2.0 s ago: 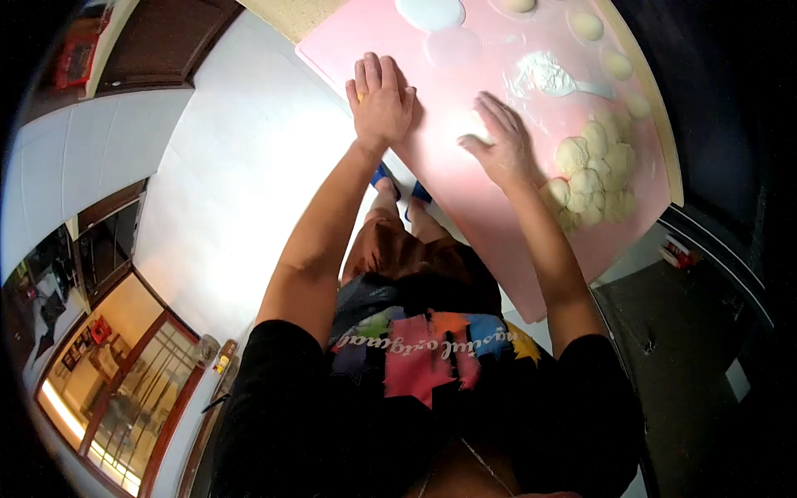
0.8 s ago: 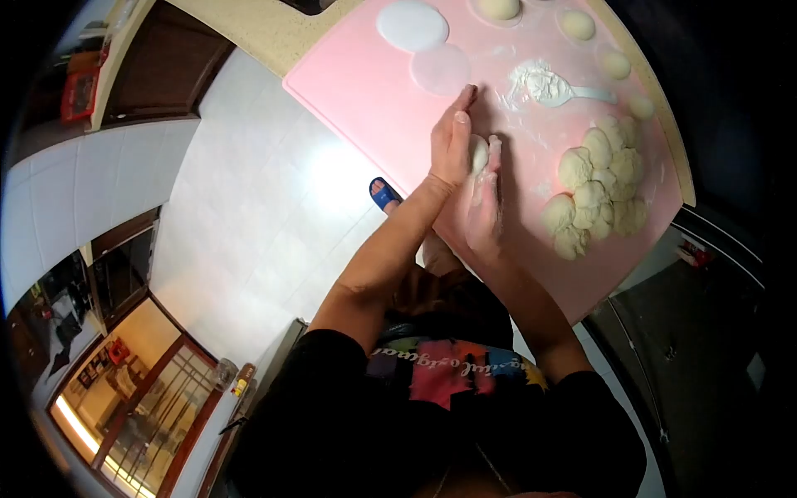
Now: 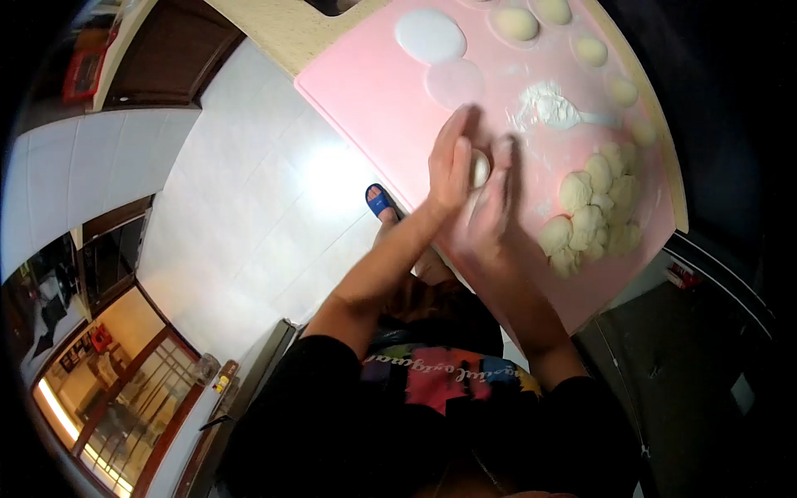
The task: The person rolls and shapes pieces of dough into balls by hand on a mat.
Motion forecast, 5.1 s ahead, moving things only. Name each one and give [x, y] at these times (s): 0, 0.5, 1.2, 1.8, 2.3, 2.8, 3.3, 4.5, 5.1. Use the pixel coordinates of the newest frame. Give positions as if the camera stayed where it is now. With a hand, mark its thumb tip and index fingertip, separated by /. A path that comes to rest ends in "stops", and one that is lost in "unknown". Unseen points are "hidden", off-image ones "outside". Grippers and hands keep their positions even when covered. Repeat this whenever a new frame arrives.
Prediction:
smooth dough ball: [477, 168] [472, 170] [469, 166] [471, 168] [467, 175] [467, 175] [467, 175] [447, 163] [470, 166]
translucent round paper liner: [455, 83] [455, 83] [455, 83] [455, 83] [455, 83] [516, 92] [666, 193] [665, 197] hidden
left hand: [468, 144]/[469, 115] [464, 176]/[458, 137] [460, 130]/[464, 110] [465, 178]/[455, 139] [448, 154]/[448, 130] [451, 151]/[454, 131] [450, 148]/[448, 129] [422, 128]/[448, 129] [474, 142]/[473, 121]
right hand: [511, 165]/[503, 135] [521, 138]/[520, 114] [495, 170]/[467, 132] [509, 138]/[518, 116] [476, 84]/[500, 72] [492, 97]/[504, 85] [658, 189]/[662, 192] [450, 190]/[448, 166] [501, 156]/[490, 127]

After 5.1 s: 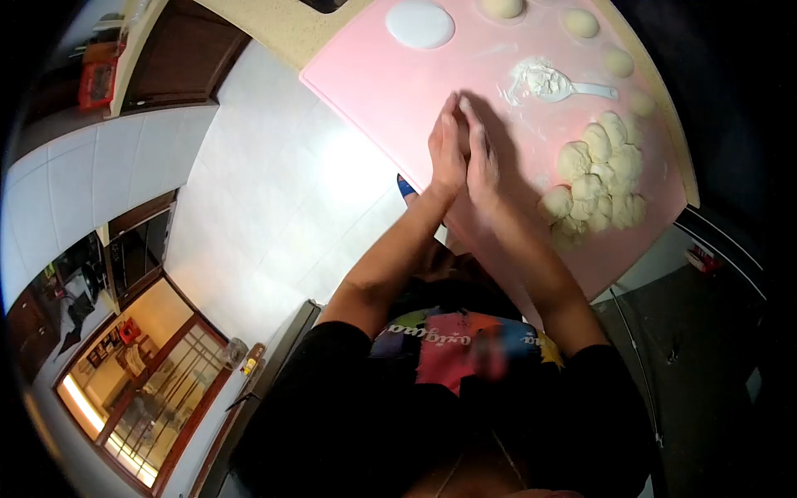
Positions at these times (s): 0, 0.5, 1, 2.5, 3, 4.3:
smooth dough ball: [452, 138] [471, 139] [472, 137] [657, 139] [663, 146] [663, 146]
left hand: [446, 114]/[452, 95] [456, 107]/[459, 88] [454, 115]/[458, 90] [435, 91]/[425, 83] [436, 90]/[430, 86] [467, 183]/[464, 158]
right hand: [477, 126]/[468, 99] [486, 120]/[484, 94] [493, 125]/[495, 101] [650, 146]/[663, 127] [652, 166]/[658, 163] [566, 202]/[582, 192]

